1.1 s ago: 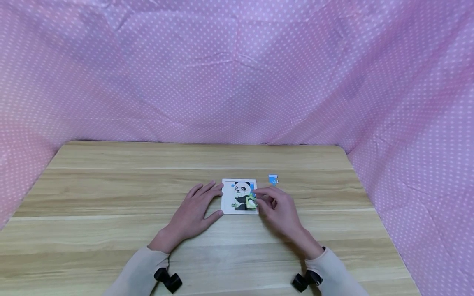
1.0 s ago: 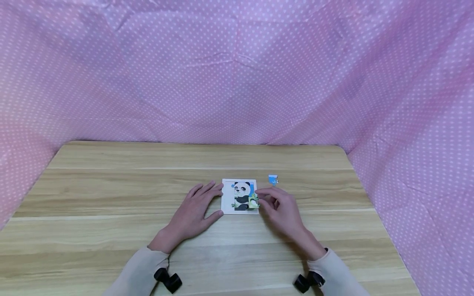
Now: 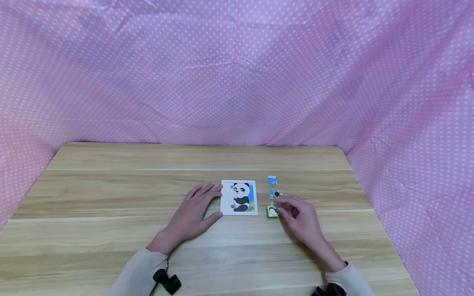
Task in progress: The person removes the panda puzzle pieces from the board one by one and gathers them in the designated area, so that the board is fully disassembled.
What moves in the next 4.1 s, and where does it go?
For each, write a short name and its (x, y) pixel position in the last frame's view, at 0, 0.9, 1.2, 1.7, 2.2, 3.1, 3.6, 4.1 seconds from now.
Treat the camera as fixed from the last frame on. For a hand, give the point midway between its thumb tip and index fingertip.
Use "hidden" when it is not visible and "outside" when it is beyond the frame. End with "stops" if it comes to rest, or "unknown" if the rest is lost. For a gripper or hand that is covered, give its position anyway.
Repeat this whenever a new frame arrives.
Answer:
right hand: (275, 208) (280, 210) (281, 210) (279, 210) (277, 214) (277, 211) (273, 206) (261, 203)

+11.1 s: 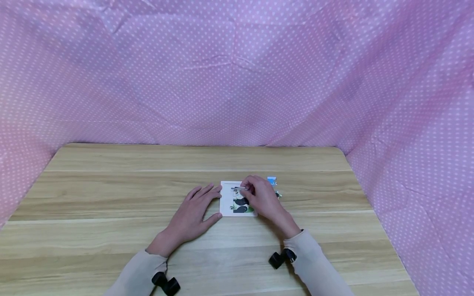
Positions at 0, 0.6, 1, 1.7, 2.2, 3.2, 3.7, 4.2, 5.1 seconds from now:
panda ear and eyes puzzle piece: (238, 188) (241, 185) (245, 184) (262, 180) (275, 182) (285, 182) stops
right hand: (239, 192) (242, 183) (247, 181) (266, 179) (280, 181) (290, 180) (289, 180) (285, 182) (285, 181)

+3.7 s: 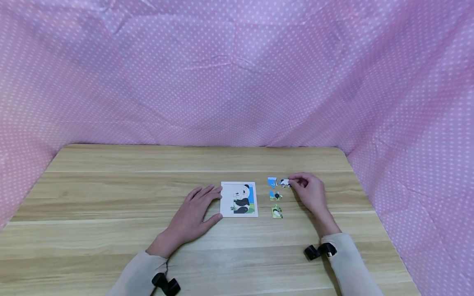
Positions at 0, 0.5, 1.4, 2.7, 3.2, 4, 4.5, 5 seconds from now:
right hand: (290, 181) (285, 182) (286, 182) (280, 178) (266, 182) (249, 191) (240, 196) (238, 200)

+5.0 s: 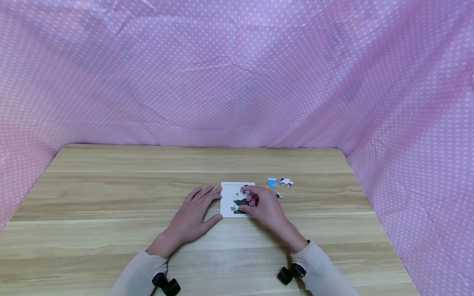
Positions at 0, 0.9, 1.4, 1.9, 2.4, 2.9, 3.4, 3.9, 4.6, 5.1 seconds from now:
right hand: (238, 201) (235, 201) (235, 202) (235, 202) (236, 201) (238, 198) (240, 196) (240, 196) (241, 196) (245, 193)

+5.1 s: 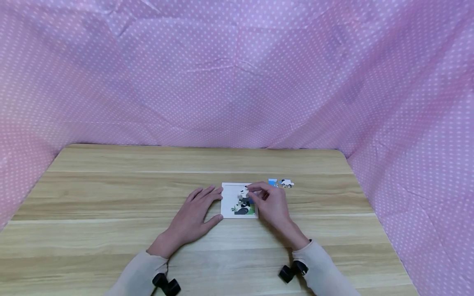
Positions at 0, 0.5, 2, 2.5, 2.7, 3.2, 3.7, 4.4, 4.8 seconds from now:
panda chin and chest puzzle piece: (244, 194) (264, 191) (288, 198) stops
right hand: (246, 194) (266, 191) (292, 196) (293, 197) (293, 197) (293, 196) (292, 201) stops

